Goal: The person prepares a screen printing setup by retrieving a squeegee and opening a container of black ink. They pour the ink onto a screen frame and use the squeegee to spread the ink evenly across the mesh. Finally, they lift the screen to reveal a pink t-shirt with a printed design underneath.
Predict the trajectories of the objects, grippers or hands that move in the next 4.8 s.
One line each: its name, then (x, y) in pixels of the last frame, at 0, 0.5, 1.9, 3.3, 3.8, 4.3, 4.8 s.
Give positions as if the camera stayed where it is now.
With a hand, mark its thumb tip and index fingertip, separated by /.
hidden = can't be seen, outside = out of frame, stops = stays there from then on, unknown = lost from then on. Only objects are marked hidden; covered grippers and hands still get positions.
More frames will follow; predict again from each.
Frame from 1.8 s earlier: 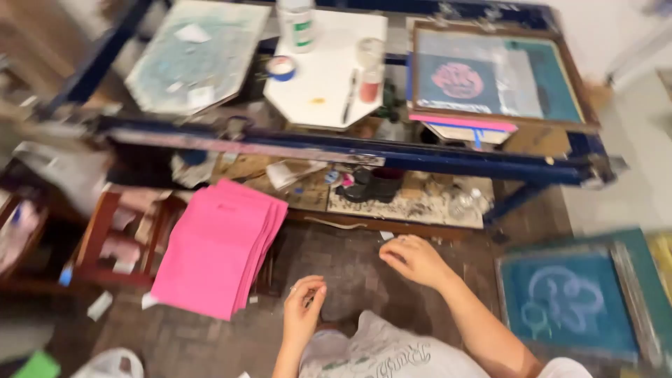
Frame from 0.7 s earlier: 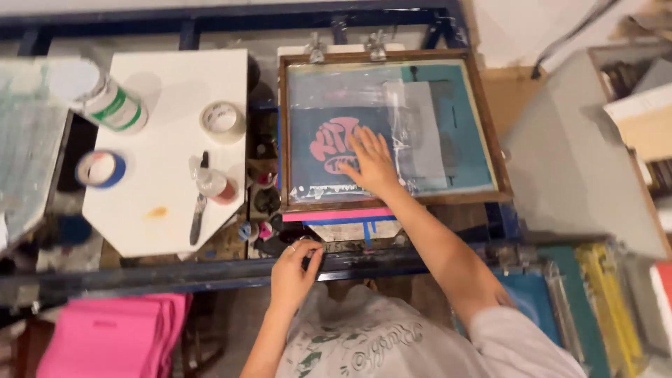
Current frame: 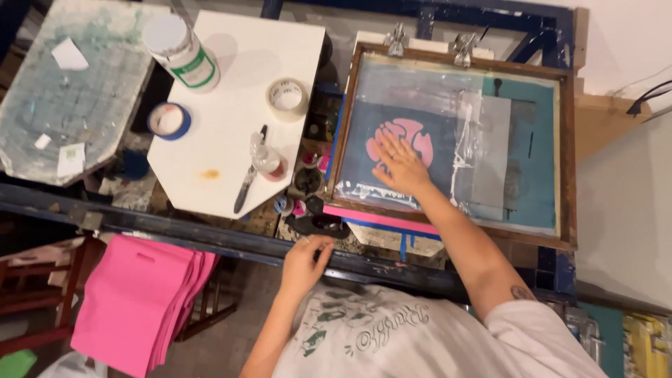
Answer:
small bottle of pink liquid: (269, 161) (269, 161) outside outside hidden hidden hidden
right hand: (372, 171)/(371, 143) (368, 177)/(368, 150) outside outside (42, 157)/(17, 155) (161, 109)/(159, 98) (238, 93)/(240, 76)

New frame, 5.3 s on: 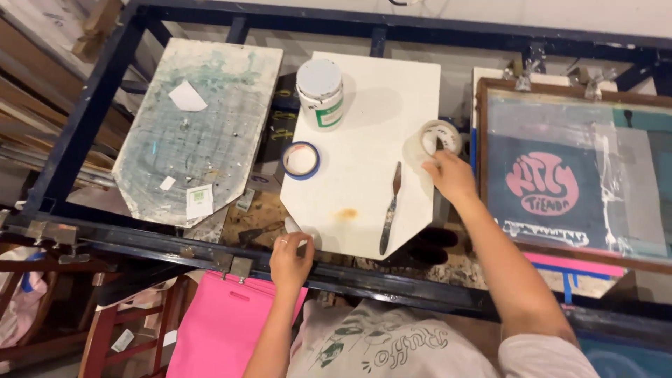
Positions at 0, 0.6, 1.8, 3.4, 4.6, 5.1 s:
clear packing tape roll: (440, 140) (574, 293) (582, 288) stops
blue tape roll: (301, 160) (301, 160) (338, 251) outside hidden hidden
metal palette knife: (392, 208) (392, 208) (401, 201) outside hidden hidden
left hand: (309, 242)/(308, 240) (321, 210)/(311, 190) (339, 277)/(337, 268) outside unknown
right hand: (422, 164)/(433, 160) (551, 310)/(573, 313) (401, 234)/(398, 229) outside unknown

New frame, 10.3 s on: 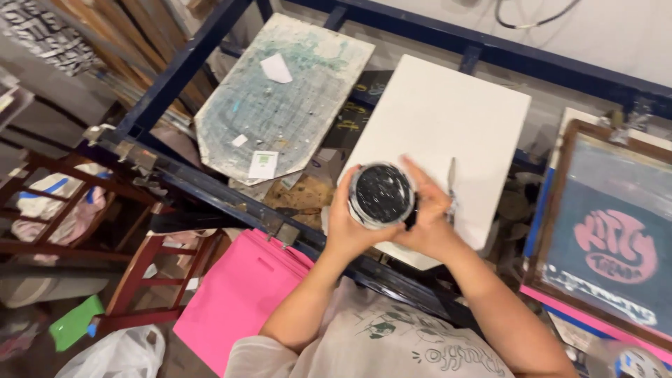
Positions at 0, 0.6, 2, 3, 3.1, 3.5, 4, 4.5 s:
metal palette knife: (452, 189) (451, 201) (457, 251) (446, 250) (452, 241) (450, 240) (474, 254) outside
white ink jar with green label: (397, 213) (417, 227) (420, 232) (415, 231) (414, 233) (417, 234) (411, 230) (573, 217)
round jar lid: (379, 194) (239, 147) stops
left hand: (398, 222)/(351, 162) (297, 166)/(249, 137) (422, 263)/(434, 210) (419, 259)/(425, 206) (418, 259)/(425, 207) (417, 259)/(423, 208) (422, 249)/(426, 204) (593, 249)/(649, 206)
right hand: (379, 229)/(425, 186) (443, 228)/(457, 223) (455, 259)/(456, 255) (450, 261)/(451, 257) (456, 255)/(456, 250) (447, 252)/(450, 246) (479, 260)/(484, 254) outside

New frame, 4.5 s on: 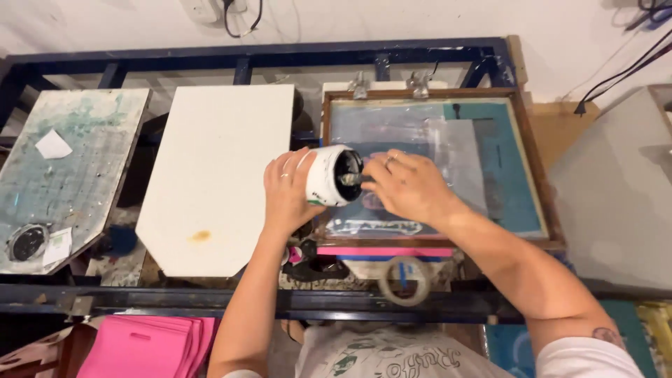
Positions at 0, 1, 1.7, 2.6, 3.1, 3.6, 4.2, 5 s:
metal palette knife: (353, 178) (407, 143) (396, 144) (401, 132) (418, 138) (419, 144) (403, 122) (430, 140)
white ink jar with green label: (332, 175) (338, 128) (310, 120) (357, 127) (349, 119) (325, 117) (348, 123) (343, 117)
left hand: (322, 199)/(313, 153) (329, 143)/(357, 107) (302, 140)/(314, 92) (356, 126)/(379, 107) (352, 112)/(372, 99) (318, 130)/(343, 92) (341, 130)/(368, 99) (341, 113)/(362, 93)
right hand: (361, 185)/(367, 176) (428, 141)/(424, 145) (412, 144)/(411, 140) (405, 132)/(406, 131) (436, 137)/(432, 138) (437, 148)/(435, 143) (424, 127)/(423, 120) (450, 137)/(445, 138)

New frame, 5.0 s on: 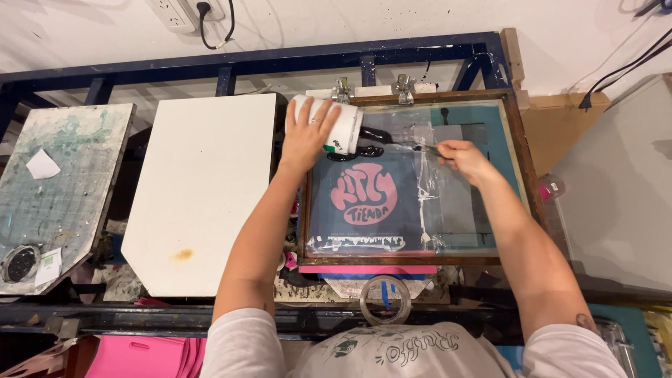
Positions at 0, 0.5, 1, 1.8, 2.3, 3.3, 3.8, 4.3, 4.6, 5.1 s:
metal palette knife: (417, 148) (429, 154) (392, 136) (388, 139) (396, 153) (377, 145) (408, 154) (397, 153) (411, 155) (423, 155)
white ink jar with green label: (328, 126) (320, 129) (332, 137) (294, 132) (290, 136) (322, 140) (320, 140) (330, 150) (324, 149) (309, 154)
left hand: (320, 126)/(338, 106) (309, 151)/(327, 110) (320, 152)/(339, 118) (286, 153)/(292, 112) (285, 161)/(286, 117) (319, 167)/(306, 120) (324, 171)/(303, 124) (331, 175)/(320, 135) (326, 176)/(311, 135) (319, 179)/(293, 141)
right hand: (437, 146)/(433, 146) (449, 157)/(448, 152) (412, 136)/(411, 132) (411, 138)/(407, 135) (417, 151)/(414, 146) (400, 150)/(397, 145) (432, 161)/(427, 158) (426, 152)/(416, 150) (443, 150)/(433, 149) (462, 157)/(454, 154)

